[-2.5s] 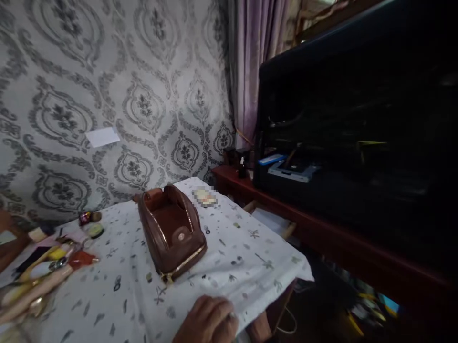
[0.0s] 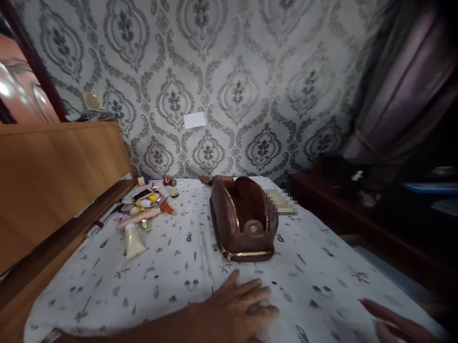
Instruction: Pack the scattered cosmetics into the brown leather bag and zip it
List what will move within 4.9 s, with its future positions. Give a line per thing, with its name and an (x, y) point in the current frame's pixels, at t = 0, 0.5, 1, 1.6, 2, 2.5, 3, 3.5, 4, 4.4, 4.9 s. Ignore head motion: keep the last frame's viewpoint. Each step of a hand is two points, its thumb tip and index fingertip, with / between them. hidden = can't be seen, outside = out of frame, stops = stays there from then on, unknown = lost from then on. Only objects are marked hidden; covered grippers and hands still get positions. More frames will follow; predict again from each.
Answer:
beige foundation tube: (141, 217) (141, 217) (152, 215) (152, 235) (151, 230) stops
white bottle with silver cap: (150, 203) (150, 203) (150, 203) (164, 213) stops
left hand: outside/(277, 310) (160, 234)/(163, 220) (155, 209)/(152, 203) (151, 215)/(155, 219) (150, 196)/(151, 196) (131, 204)/(130, 206) (138, 188)/(138, 183) (146, 182)/(150, 178) (143, 181)/(143, 179) (144, 183)/(143, 182) (141, 178)/(140, 177)

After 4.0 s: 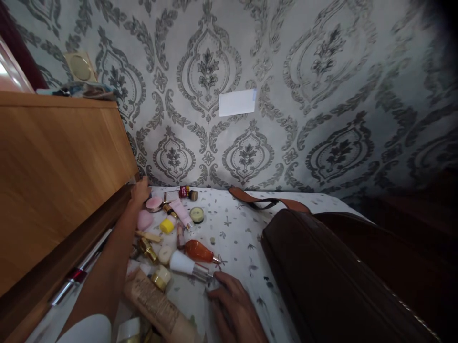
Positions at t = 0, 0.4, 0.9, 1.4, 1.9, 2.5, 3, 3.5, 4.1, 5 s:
square gold powder compact: hidden hidden hidden hidden hidden hidden hidden (173, 193) (185, 217) (229, 303)
small jar with black lid: (193, 195) (193, 195) (193, 195) (193, 195) (193, 195) (206, 200) stops
left hand: (151, 189)/(150, 185) (152, 193)/(150, 191) (148, 187)/(146, 185) (186, 199)/(194, 189) (190, 200)/(190, 191) (200, 199)/(203, 195) (176, 192)/(175, 188) (178, 195)/(176, 187) (186, 236)/(187, 206) (231, 342)/(214, 274)
right hand: (221, 303)/(208, 298) (221, 305)/(207, 300) (222, 305)/(209, 301) (224, 308)/(210, 302) (224, 308)/(210, 303) (223, 308)/(208, 304) (223, 306)/(208, 304) (222, 307)/(208, 304) (224, 297)/(212, 292) outside/(247, 313)

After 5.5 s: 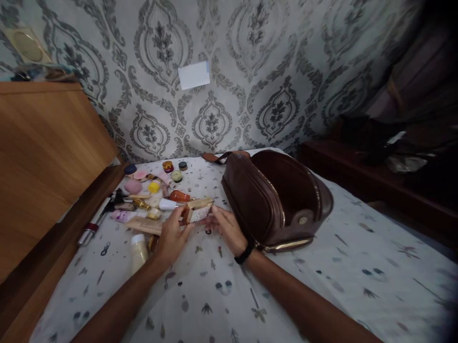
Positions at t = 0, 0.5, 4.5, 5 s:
left hand: (191, 222)/(190, 210) (188, 222)/(188, 204) (275, 220)/(291, 199) (277, 222)/(288, 198)

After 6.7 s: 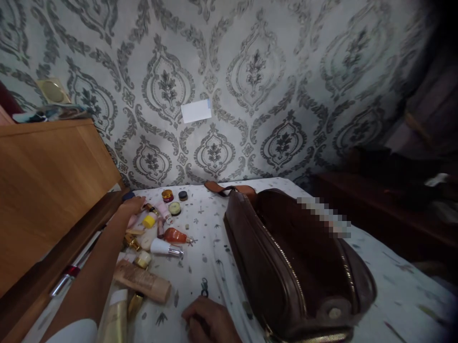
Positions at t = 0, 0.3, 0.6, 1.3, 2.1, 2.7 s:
round powder jar with pink lid: (140, 200) (141, 199) (153, 211) (193, 279) (196, 296) (199, 290)
left hand: (148, 206)/(147, 200) (139, 203)/(143, 195) (164, 221)/(157, 202) (205, 298)/(184, 254) (206, 311)/(190, 266) (205, 308)/(187, 264)
right hand: (194, 324)/(179, 321) (192, 321)/(182, 319) (190, 306)/(184, 295) (189, 320)/(199, 260) (193, 321)/(199, 267) (217, 276)/(186, 291)

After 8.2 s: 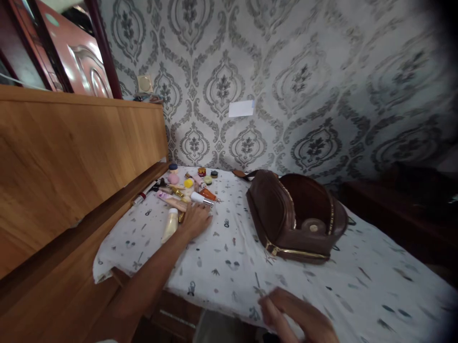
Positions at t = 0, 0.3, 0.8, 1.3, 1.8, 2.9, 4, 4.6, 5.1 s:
rounded pink container: (173, 178) (173, 178) (173, 178) (173, 178) (173, 178) (215, 213) (221, 219) (223, 220) (226, 219)
pale yellow tube with white cap: (171, 225) (171, 225) (171, 225) (171, 225) (171, 225) (171, 225) (157, 218) (151, 222) (151, 222)
left hand: (211, 217)/(209, 214) (208, 213)/(208, 212) (175, 179)/(174, 174) (181, 186)/(179, 179) unknown

